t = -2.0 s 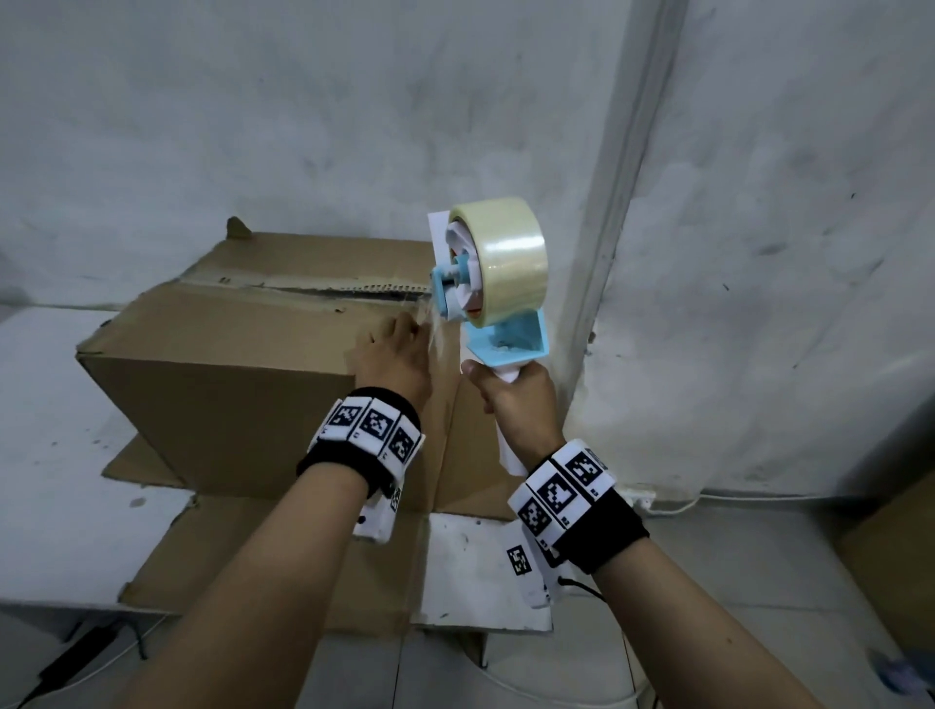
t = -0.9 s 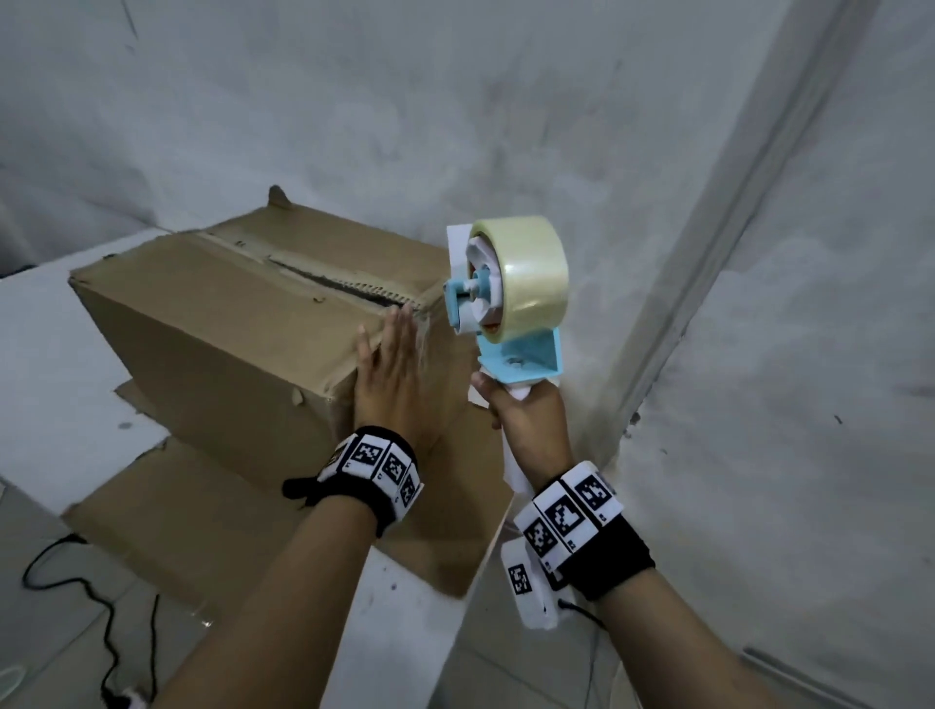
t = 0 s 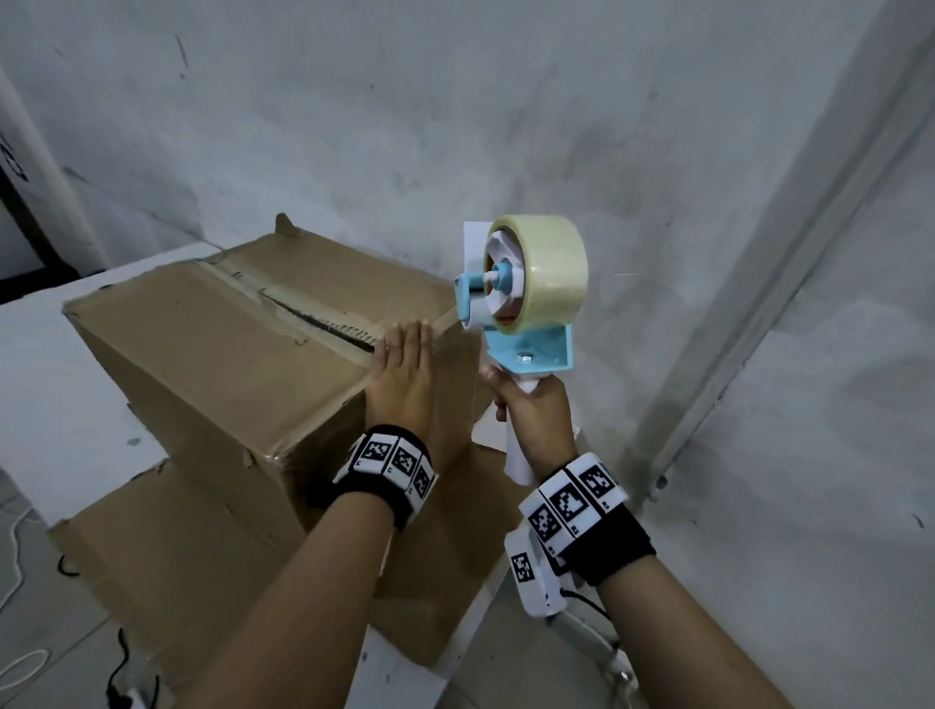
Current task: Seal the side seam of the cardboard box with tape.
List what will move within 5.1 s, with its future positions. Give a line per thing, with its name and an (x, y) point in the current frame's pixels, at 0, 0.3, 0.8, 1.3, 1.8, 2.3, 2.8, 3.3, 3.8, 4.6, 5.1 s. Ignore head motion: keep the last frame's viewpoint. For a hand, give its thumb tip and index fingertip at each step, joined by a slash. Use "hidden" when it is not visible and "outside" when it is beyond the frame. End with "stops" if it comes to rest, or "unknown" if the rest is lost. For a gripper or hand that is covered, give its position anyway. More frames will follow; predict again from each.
blue and white tape dispenser with clear tape: (522, 310) (521, 317) (600, 339) (591, 348) (575, 341) (572, 347) (546, 355) (490, 382) (357, 374) outside outside
left hand: (424, 370)/(425, 314) (453, 375)/(450, 315) (489, 333)/(485, 286) (485, 312)/(486, 298) (476, 314)/(488, 316) (476, 310)/(476, 279) (430, 409)/(421, 349) (385, 424)/(388, 363) (244, 420)/(279, 397) outside outside
right hand: (484, 366)/(492, 384) (487, 370)/(498, 392) (554, 377)/(559, 396) (548, 386)/(554, 407) (535, 377)/(540, 390) (536, 381)/(541, 397) (508, 402)/(517, 423) (452, 439)/(473, 462) (301, 455)/(301, 463) outside outside

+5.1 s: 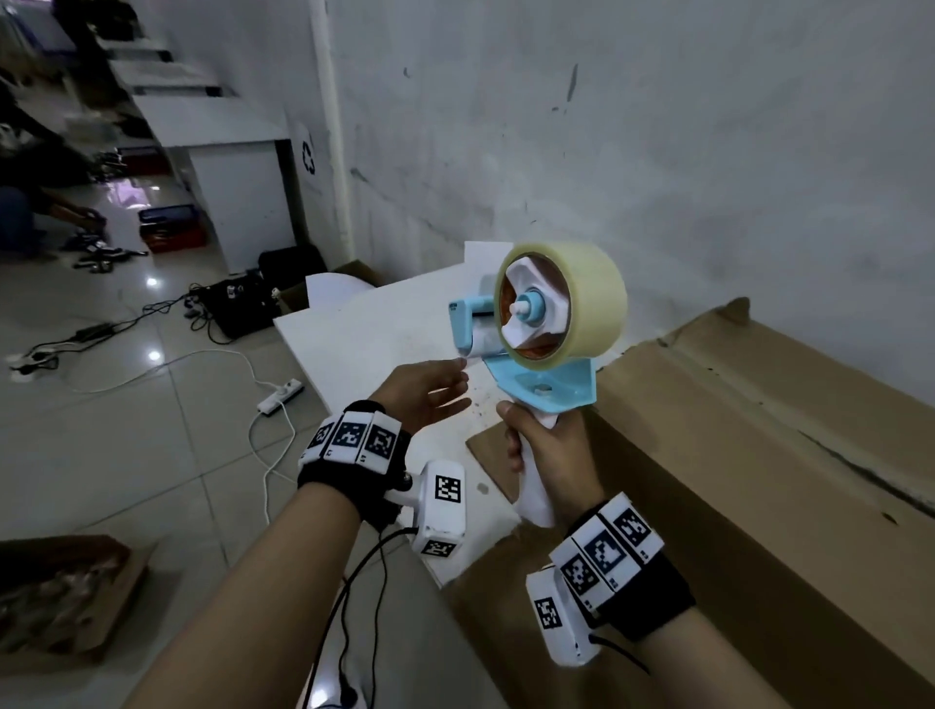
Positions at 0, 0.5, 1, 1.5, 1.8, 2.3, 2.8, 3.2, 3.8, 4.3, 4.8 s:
blue and white tape dispenser with clear tape: (541, 344) (536, 285) (658, 260) (728, 319) (711, 298) (717, 324) (706, 310) (706, 312) (705, 315) (707, 305) (710, 319)
left hand: (463, 366)/(464, 368) (488, 282)/(498, 286) (639, 220)/(632, 210) (741, 284)/(735, 275) (733, 294)/(733, 290) (735, 305)/(732, 299) (730, 318)/(730, 324) (719, 324)/(739, 294) (727, 314)/(722, 294) (721, 313)/(720, 297) (728, 313)/(713, 328)
right hand: (502, 402)/(514, 417) (502, 337)/(507, 345) (576, 311)/(570, 319) (641, 342)/(620, 343) (638, 320)/(607, 310) (645, 346)/(630, 338) (636, 331)/(626, 331) (636, 333)/(630, 333) (641, 334)/(628, 327) (638, 324)/(620, 311) (648, 340)/(631, 329)

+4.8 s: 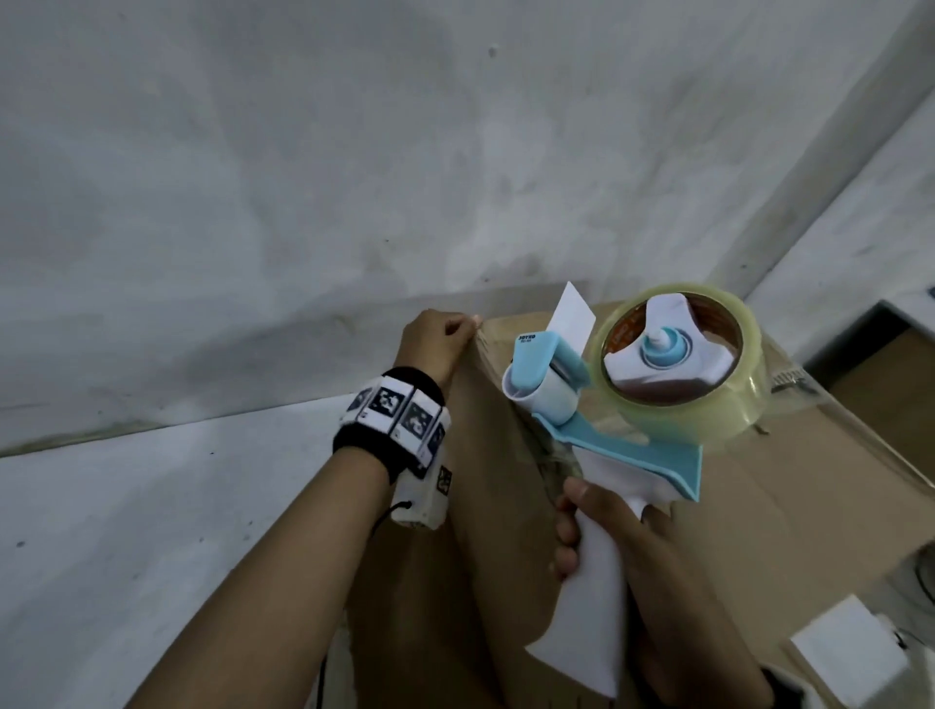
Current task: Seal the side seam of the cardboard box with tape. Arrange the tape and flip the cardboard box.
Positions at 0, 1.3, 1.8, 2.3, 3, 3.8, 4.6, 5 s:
blue and white tape dispenser with clear tape: (636, 417) (796, 643) outside outside outside outside outside outside
left hand: (474, 317)/(478, 346) (551, 331)/(529, 317) (552, 370)/(551, 353) (639, 566)/(645, 493) (766, 705)/(721, 589) (655, 655)/(673, 610) outside outside
right hand: (562, 482)/(566, 509) outside unknown

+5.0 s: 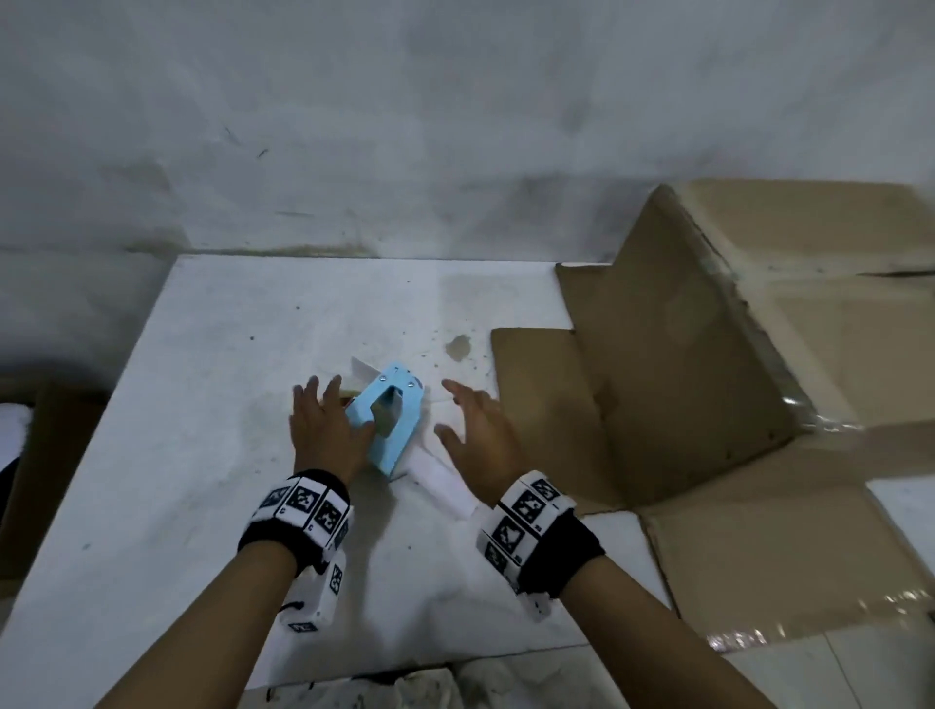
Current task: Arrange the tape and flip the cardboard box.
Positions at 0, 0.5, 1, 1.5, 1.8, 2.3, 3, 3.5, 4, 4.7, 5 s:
blue and white tape dispenser with clear tape: (390, 424) (360, 412) stops
left hand: (368, 419)/(331, 380) (849, 410)/(818, 379) (855, 457)/(784, 372) (796, 426)/(791, 410) (812, 421)/(788, 418) (772, 352)/(792, 319) (728, 300)/(740, 253) (711, 275)/(737, 266) (692, 201)/(708, 188) (665, 184)/(660, 180) (660, 183)/(657, 184)
right hand: (438, 420)/(442, 384) (882, 391)/(830, 357) (823, 432)/(818, 379) (794, 435)/(802, 395) (794, 434)/(798, 406) (786, 406)/(785, 378) (759, 347)/(775, 295) (737, 336)/(728, 344) (741, 296)/(720, 335) (753, 302)/(728, 324) (750, 306)/(727, 321)

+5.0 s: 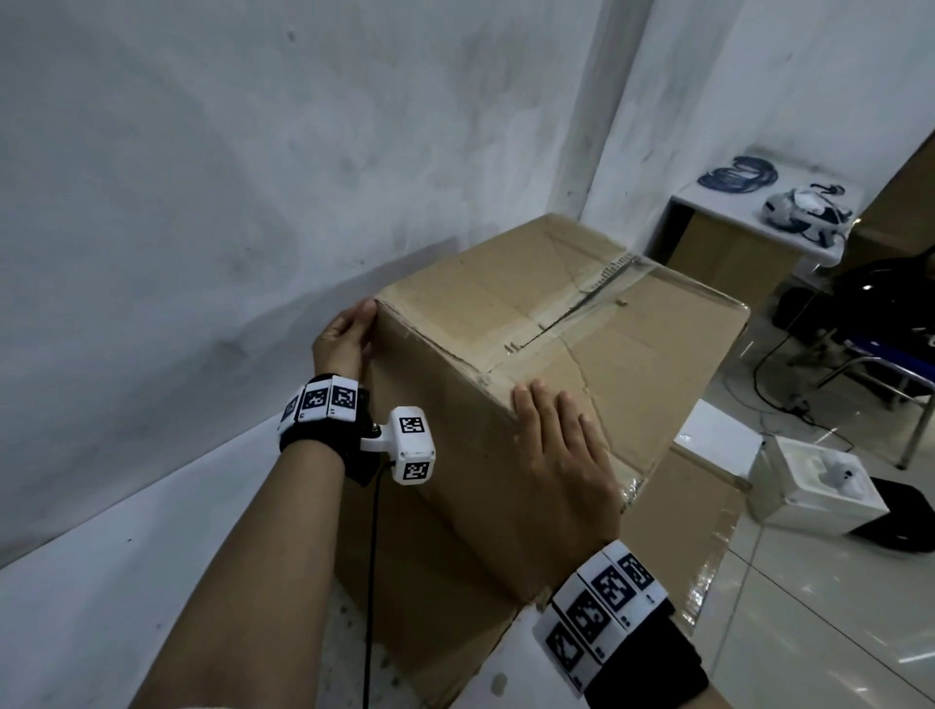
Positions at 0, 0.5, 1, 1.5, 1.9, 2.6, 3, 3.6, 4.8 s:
brown cardboard box: (541, 395) (541, 395) (541, 395) (541, 395) (541, 395) (541, 395) (542, 390) (603, 398) (559, 392)
left hand: (375, 304)/(374, 299) (436, 390)/(407, 330) (478, 371)/(435, 315) (517, 450)/(492, 400) (579, 440)/(515, 389) (584, 399)/(522, 380) (603, 391)/(528, 374) (845, 519)/(787, 500) (668, 575)/(634, 513)
right hand: (528, 423)/(513, 420) (520, 451)/(520, 420) (523, 455)/(521, 429) (535, 446)/(512, 400) (649, 538)/(596, 481) (705, 312)/(680, 301) (701, 307)/(686, 281) (765, 290)/(733, 255) (756, 376)/(732, 353)

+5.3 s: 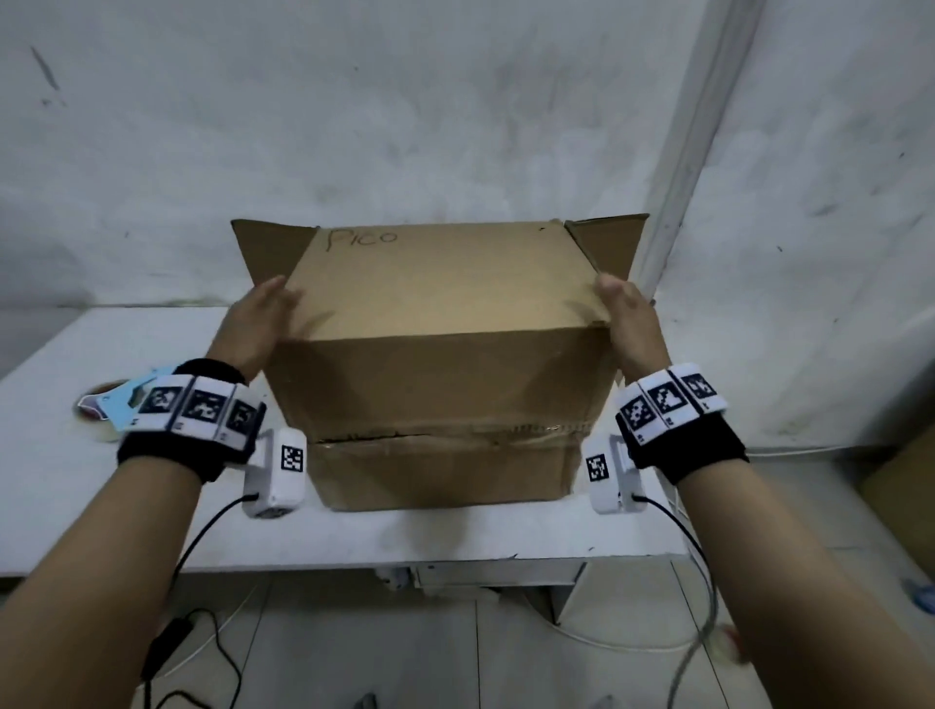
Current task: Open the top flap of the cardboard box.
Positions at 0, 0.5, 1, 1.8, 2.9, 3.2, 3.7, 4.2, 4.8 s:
brown cardboard box: (446, 351) (447, 350) (439, 313) (423, 352) (454, 338) (457, 322) (456, 319) (446, 317) (439, 319)
left hand: (299, 279)/(285, 282) (312, 323)/(281, 318) (301, 399)/(255, 354) (322, 415)/(239, 355) (339, 342)/(296, 299) (344, 326)/(314, 274) (444, 327)/(420, 274) (451, 316)/(428, 281) (559, 313)/(536, 281)
right hand: (597, 268)/(597, 271) (583, 321)/(589, 332) (593, 399)/(611, 356) (507, 315)/(524, 196) (501, 374)/(498, 302) (498, 346)/(496, 282) (496, 338)/(499, 281) (575, 280)/(582, 270) (582, 282)/(576, 272)

